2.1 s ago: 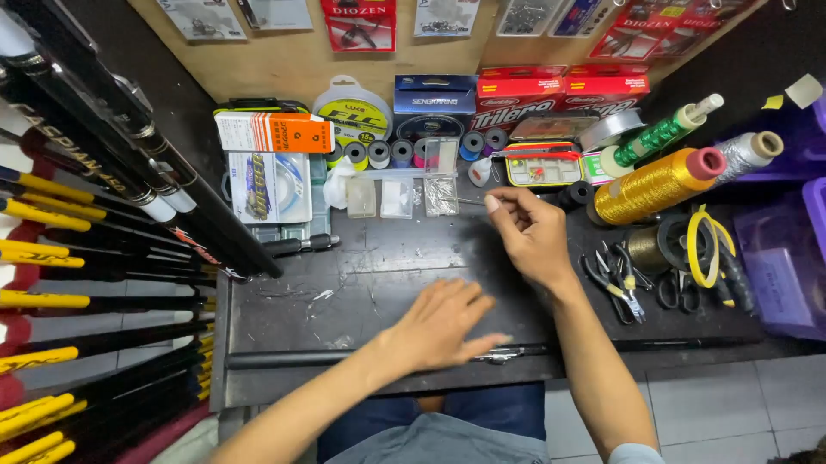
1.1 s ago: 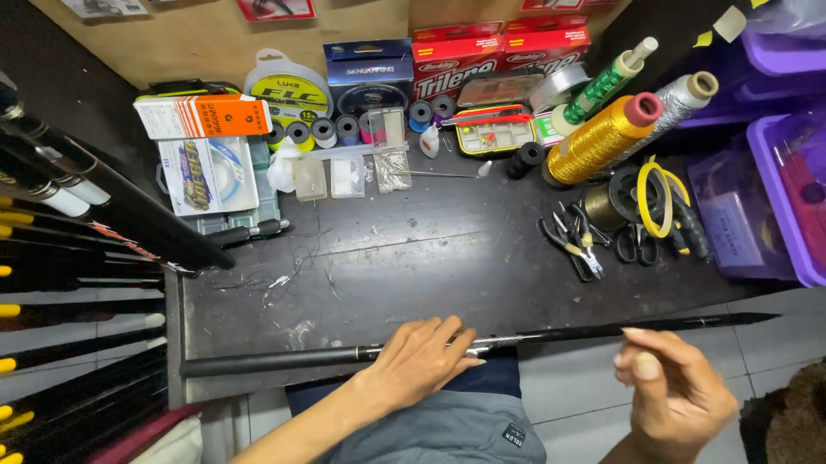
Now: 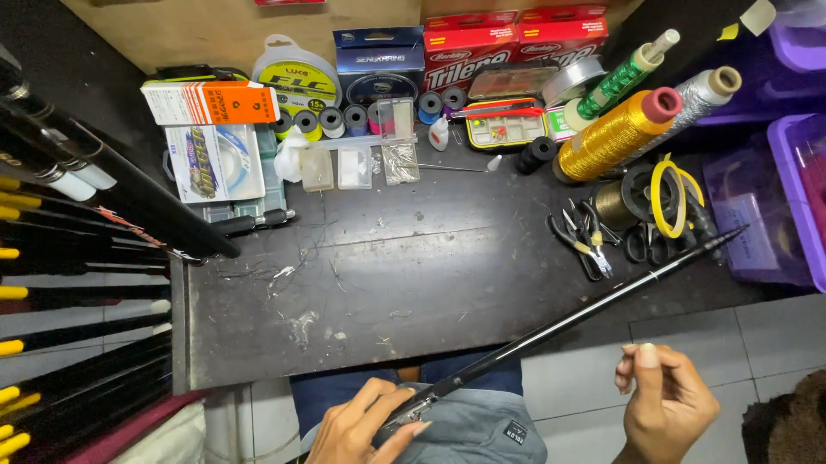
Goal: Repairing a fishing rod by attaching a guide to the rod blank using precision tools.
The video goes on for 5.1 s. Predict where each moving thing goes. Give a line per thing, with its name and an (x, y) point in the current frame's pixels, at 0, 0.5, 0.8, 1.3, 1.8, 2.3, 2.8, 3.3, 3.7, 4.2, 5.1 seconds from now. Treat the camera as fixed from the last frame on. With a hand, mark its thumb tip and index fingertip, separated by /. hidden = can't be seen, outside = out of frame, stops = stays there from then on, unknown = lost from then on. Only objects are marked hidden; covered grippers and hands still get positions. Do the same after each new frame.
black telescopic fishing rod: (436, 393) (463, 383) (484, 363) (475, 373) (410, 441) (380, 411) (389, 391) (401, 379) (405, 387) (400, 388) (408, 398)
left hand: (424, 424)/(415, 394) (445, 412)/(434, 382) (472, 383)/(455, 361) (464, 399)/(449, 368) outside/(393, 442) (375, 448)/(371, 425) (397, 424)/(390, 401) (390, 382)/(413, 370) (392, 376)/(426, 385) (384, 380)/(419, 387) (397, 392)/(425, 395)
right hand: (648, 346)/(630, 356) (655, 341)/(637, 349) (639, 333)/(623, 335) (635, 329)/(621, 328) (650, 347)/(631, 368) (476, 313)/(468, 292) (444, 273)/(424, 275) (446, 269)/(434, 298) (461, 279)/(433, 295) (495, 271)/(457, 293) (424, 131)/(451, 128)

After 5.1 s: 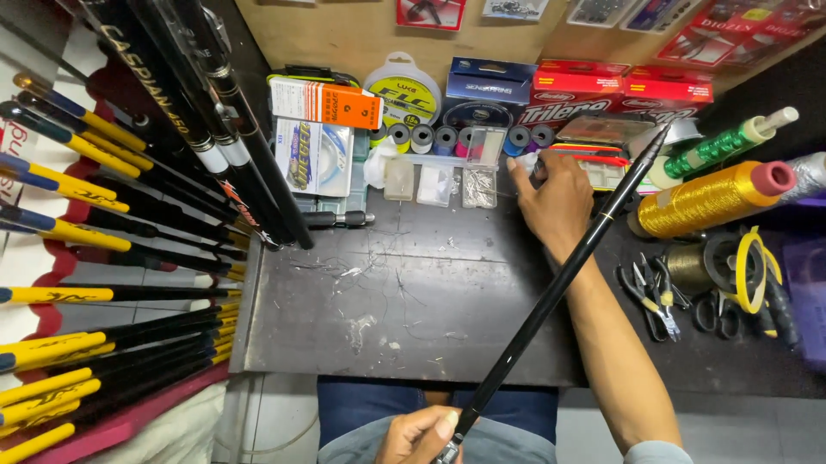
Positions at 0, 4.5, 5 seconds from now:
small white glue bottle: (524, 165) (455, 203) (460, 202)
right hand: (515, 162)/(539, 164) (436, 207)/(449, 214) (440, 204)/(443, 207)

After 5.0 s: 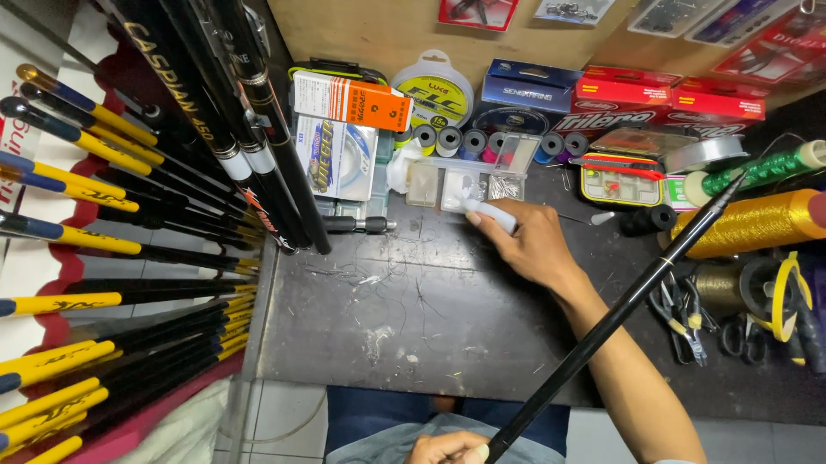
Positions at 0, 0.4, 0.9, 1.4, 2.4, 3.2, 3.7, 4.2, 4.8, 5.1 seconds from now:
black telescopic fishing rod: (500, 449) (501, 453) (503, 457) (493, 459) (485, 456) (483, 455) (479, 448) (481, 452) (476, 450) (474, 435)
small white glue bottle: (493, 217) (526, 240) (542, 276) (554, 303) (563, 175) (552, 170) stops
silver nail clipper: hidden hidden hidden (714, 325) (714, 325) (714, 325) (714, 325) (714, 325) (715, 331) (741, 363)
right hand: (472, 218)/(473, 219) (516, 243)/(515, 237) (530, 277)/(530, 272) (541, 304)/(541, 299) (552, 175)/(573, 194) (555, 199)/(579, 173) (598, 357)/(601, 337) (729, 360)/(732, 345) (707, 335)/(715, 324) (741, 380)/(733, 353)

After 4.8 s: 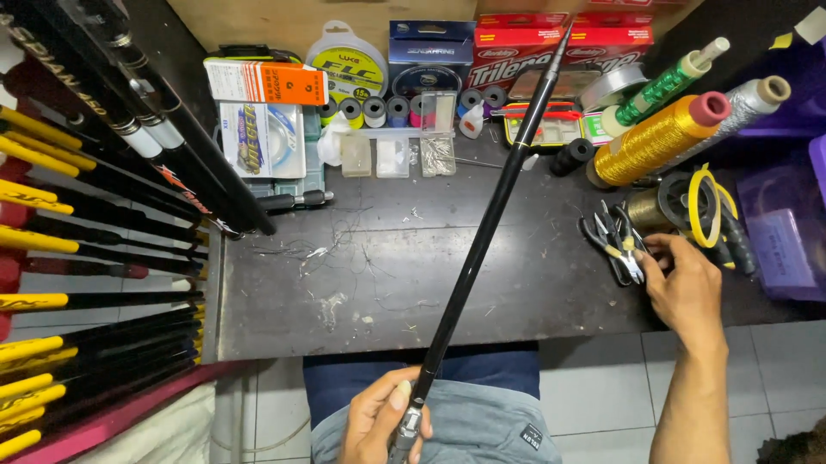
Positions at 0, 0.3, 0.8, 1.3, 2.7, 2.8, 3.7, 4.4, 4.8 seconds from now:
black telescopic fishing rod: (423, 384) (420, 370) (419, 356) (452, 370) (437, 368) (437, 369) (434, 371) (429, 366) (428, 365)
silver nail clipper: (647, 249) (668, 271) (564, 292) (474, 243) (437, 209) (437, 209) (431, 196) (418, 158) (406, 159)
left hand: (405, 388)/(435, 370) (402, 369)/(434, 356) (398, 338)/(430, 347) (442, 339)/(459, 365) (433, 340)/(437, 375) (432, 340)/(437, 375) (428, 343)/(439, 375) (421, 338)/(435, 371) (419, 336)/(435, 369)
right hand: (641, 254)/(648, 244) (671, 287)/(663, 265) (567, 297)/(563, 293) (476, 240)/(490, 203) (430, 220)/(439, 206) (430, 221)/(440, 208) (430, 201)/(440, 194) (409, 167)/(420, 160) (397, 167)/(409, 164)

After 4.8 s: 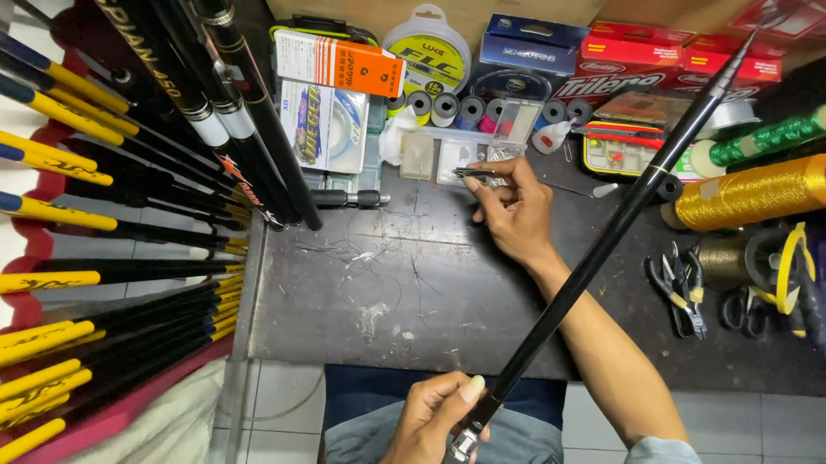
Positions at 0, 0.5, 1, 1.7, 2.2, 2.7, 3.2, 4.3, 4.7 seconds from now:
black telescopic fishing rod: (484, 410) (483, 411) (480, 406) (496, 395) (499, 398) (501, 398) (501, 394) (506, 385) (505, 381)
silver nail clipper: (481, 174) (479, 175) (491, 178) (609, 327) (615, 402) (605, 418) (587, 417) (563, 401) (562, 397)
left hand: (478, 377)/(490, 414) (478, 379)/(489, 415) (474, 375)/(482, 411) (492, 361)/(508, 394) (499, 361)/(507, 397) (500, 363)/(509, 395) (501, 361)/(511, 387) (502, 355)/(524, 370) (502, 351)/(522, 368)
right hand: (471, 181)/(484, 180) (467, 183)/(481, 180) (481, 188)/(498, 187) (605, 338)/(633, 336) (610, 419)/(649, 415) (599, 439)/(640, 430) (581, 438)/(614, 423) (554, 422)/(588, 407) (556, 417)/(586, 403)

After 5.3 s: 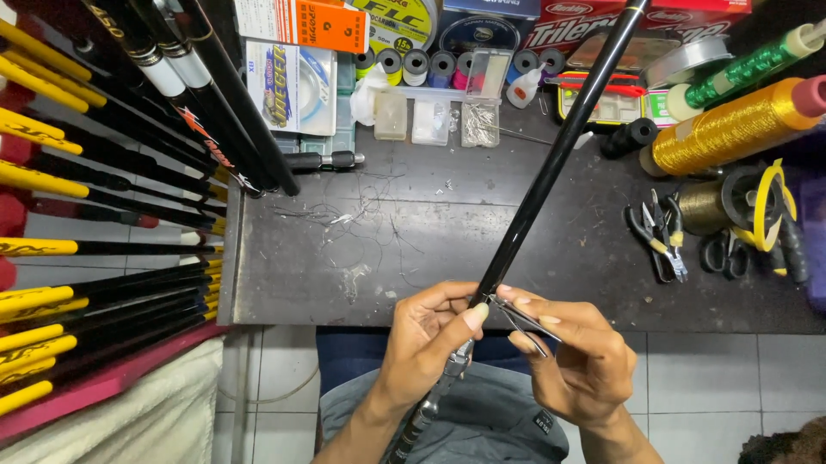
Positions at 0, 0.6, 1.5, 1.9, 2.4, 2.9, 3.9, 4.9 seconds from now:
black telescopic fishing rod: (475, 316) (475, 316) (472, 316) (472, 317) (473, 317) (470, 321) (450, 355) (427, 391)
silver nail clipper: (524, 320) (526, 320) (564, 308) (558, 282) (545, 288) (551, 289) (567, 246) (528, 259)
left hand: (482, 314)/(493, 290) (485, 312)/(494, 288) (482, 311)/(489, 290) (451, 293)/(488, 293) (446, 293)/(488, 293) (444, 295)/(485, 298) (430, 333)/(463, 334) (470, 278)/(471, 255)
right hand: (518, 342)/(546, 324) (521, 342)/(546, 324) (555, 334)/(593, 316) (547, 299)/(573, 282) (546, 293)/(573, 265) (554, 294)/(549, 294) (550, 265)/(559, 246) (494, 282)/(517, 255)

